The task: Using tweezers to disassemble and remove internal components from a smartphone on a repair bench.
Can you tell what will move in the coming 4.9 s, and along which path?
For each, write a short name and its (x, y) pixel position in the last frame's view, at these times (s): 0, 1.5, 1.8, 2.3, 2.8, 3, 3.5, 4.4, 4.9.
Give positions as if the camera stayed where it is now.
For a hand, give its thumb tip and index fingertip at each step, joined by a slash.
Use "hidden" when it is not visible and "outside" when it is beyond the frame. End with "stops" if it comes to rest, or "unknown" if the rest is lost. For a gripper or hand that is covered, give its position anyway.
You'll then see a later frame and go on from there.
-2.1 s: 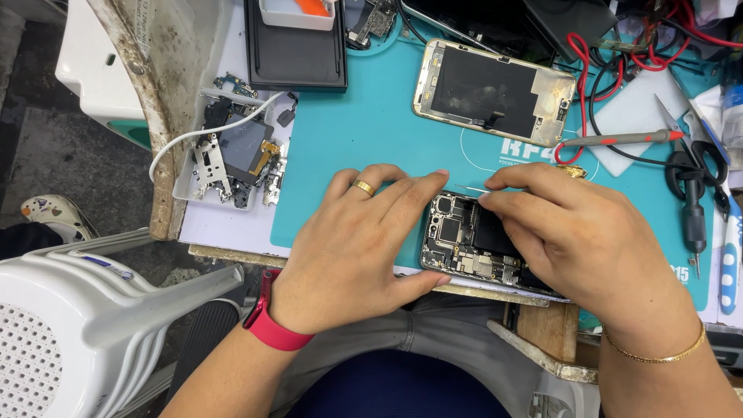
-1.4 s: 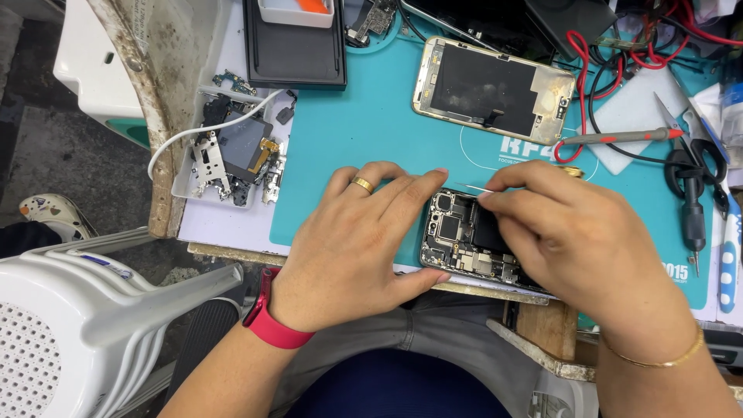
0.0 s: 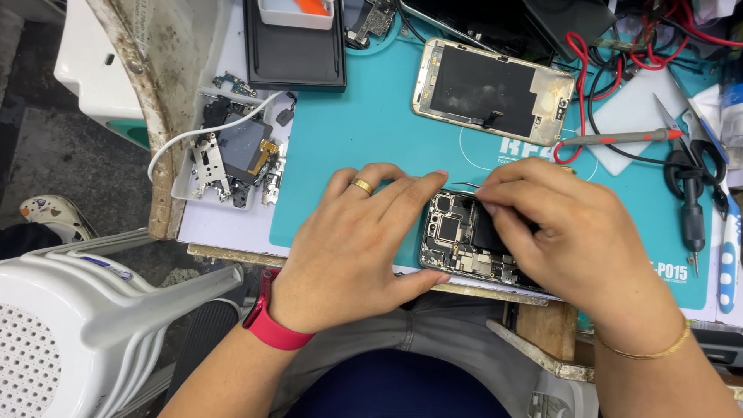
right hand: (494, 202)/(483, 198) (500, 204)/(488, 197) (499, 203)/(485, 198) (488, 202)/(477, 198) (508, 200)/(498, 201) (501, 199)/(489, 194) (491, 201)/(482, 197) (488, 201)/(480, 198) (487, 198)/(476, 198)

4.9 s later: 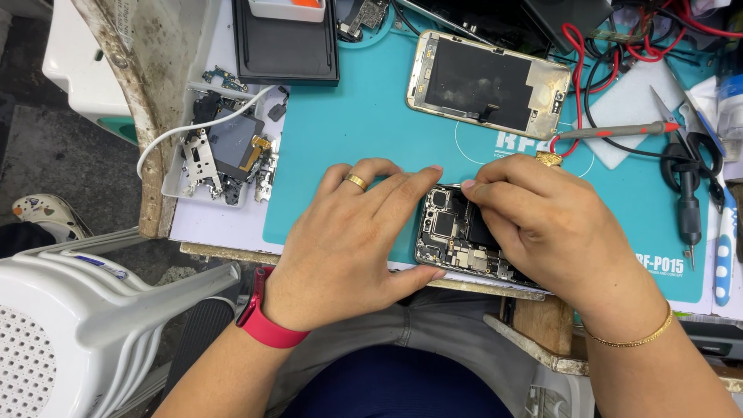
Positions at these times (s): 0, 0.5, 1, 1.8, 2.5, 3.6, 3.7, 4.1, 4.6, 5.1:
curved metal tweezers: (476, 189) (484, 190) (480, 189) (482, 192) (498, 193) (514, 189) (515, 190) (517, 197) (516, 201) (527, 192)
left hand: (444, 274)/(435, 172) (444, 274)/(435, 172) (444, 274)/(435, 172) (446, 273)/(434, 172) (445, 273)/(435, 171) (466, 406)/(464, 405) (456, 374)/(470, 371) (441, 277)/(437, 179) stops
right hand: (482, 193)/(470, 192) (490, 195)/(479, 191) (486, 197)/(477, 189) (493, 196)/(478, 191) (507, 205)/(495, 197) (515, 194)/(505, 185) (517, 192)/(511, 188) (526, 202)/(517, 203) (524, 205)/(511, 202) (532, 193)/(521, 197)

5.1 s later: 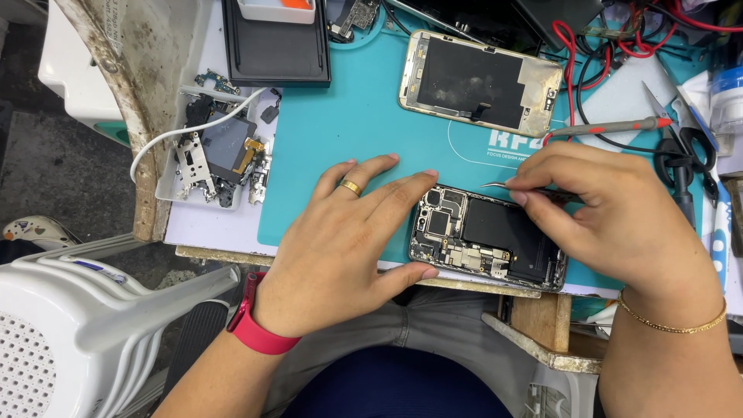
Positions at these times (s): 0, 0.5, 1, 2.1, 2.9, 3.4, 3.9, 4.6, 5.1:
curved metal tweezers: (522, 189) (529, 170) (476, 200) (463, 199) (468, 196) stops
left hand: (440, 270)/(431, 182) (438, 276)/(438, 185) (435, 293)/(431, 174) (433, 292)/(426, 177) (430, 285)/(428, 179) (432, 284)/(427, 178) (430, 286)/(427, 177) (431, 286)/(428, 179) (430, 203)/(442, 168)
right hand: (527, 189)/(517, 194) (524, 171)/(520, 165) (483, 203)/(472, 196) (463, 200)/(455, 196) (465, 199)/(458, 191) (467, 197)/(459, 197) (467, 195)/(455, 191) stops

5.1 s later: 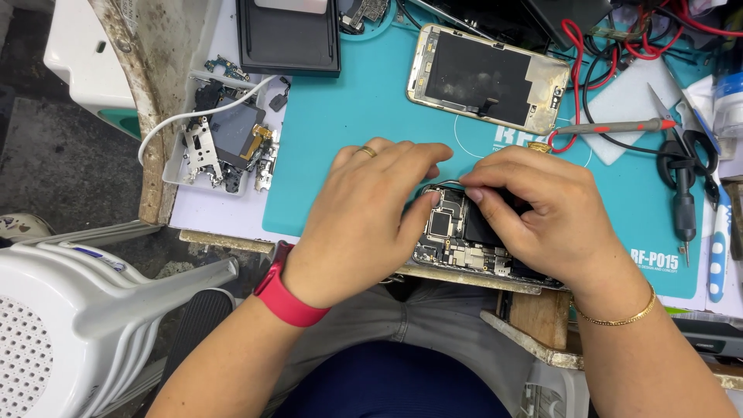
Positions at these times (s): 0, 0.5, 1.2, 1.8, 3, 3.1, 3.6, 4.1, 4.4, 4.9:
curved metal tweezers: (470, 186) (478, 182) (471, 191) (467, 190) (513, 164) (513, 163) (511, 164) (541, 134) (501, 164) (473, 192)
left hand: (435, 195)/(448, 160) (406, 185)/(457, 163) (409, 179)/(451, 167) (403, 183)/(451, 167) (425, 326)/(490, 318) (378, 267)/(429, 267) (329, 225)/(369, 176) (329, 216)/(371, 192) (338, 232)/(385, 191) (448, 282)/(416, 192)
right hand: (474, 185)/(463, 182) (478, 184)/(472, 180) (467, 189)/(462, 185) (472, 188)/(461, 188) (502, 165)/(497, 154) (500, 163)/(495, 154) (498, 165)/(493, 157) (536, 138)/(533, 122) (498, 168)/(489, 159) (484, 193)/(471, 190)

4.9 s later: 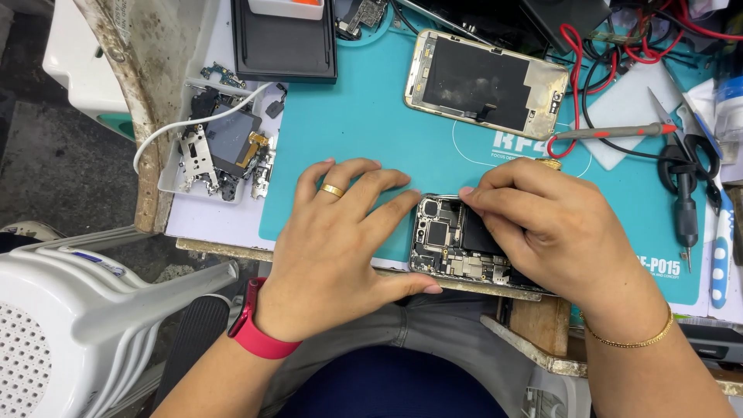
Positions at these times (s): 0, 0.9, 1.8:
curved metal tweezers: (470, 199) (472, 194) (530, 171)
left hand: (445, 290)/(412, 200) (444, 284)/(414, 199) (481, 329)/(478, 267)
right hand: (481, 200)/(468, 197) (483, 194)/(465, 193) (523, 172)/(523, 164)

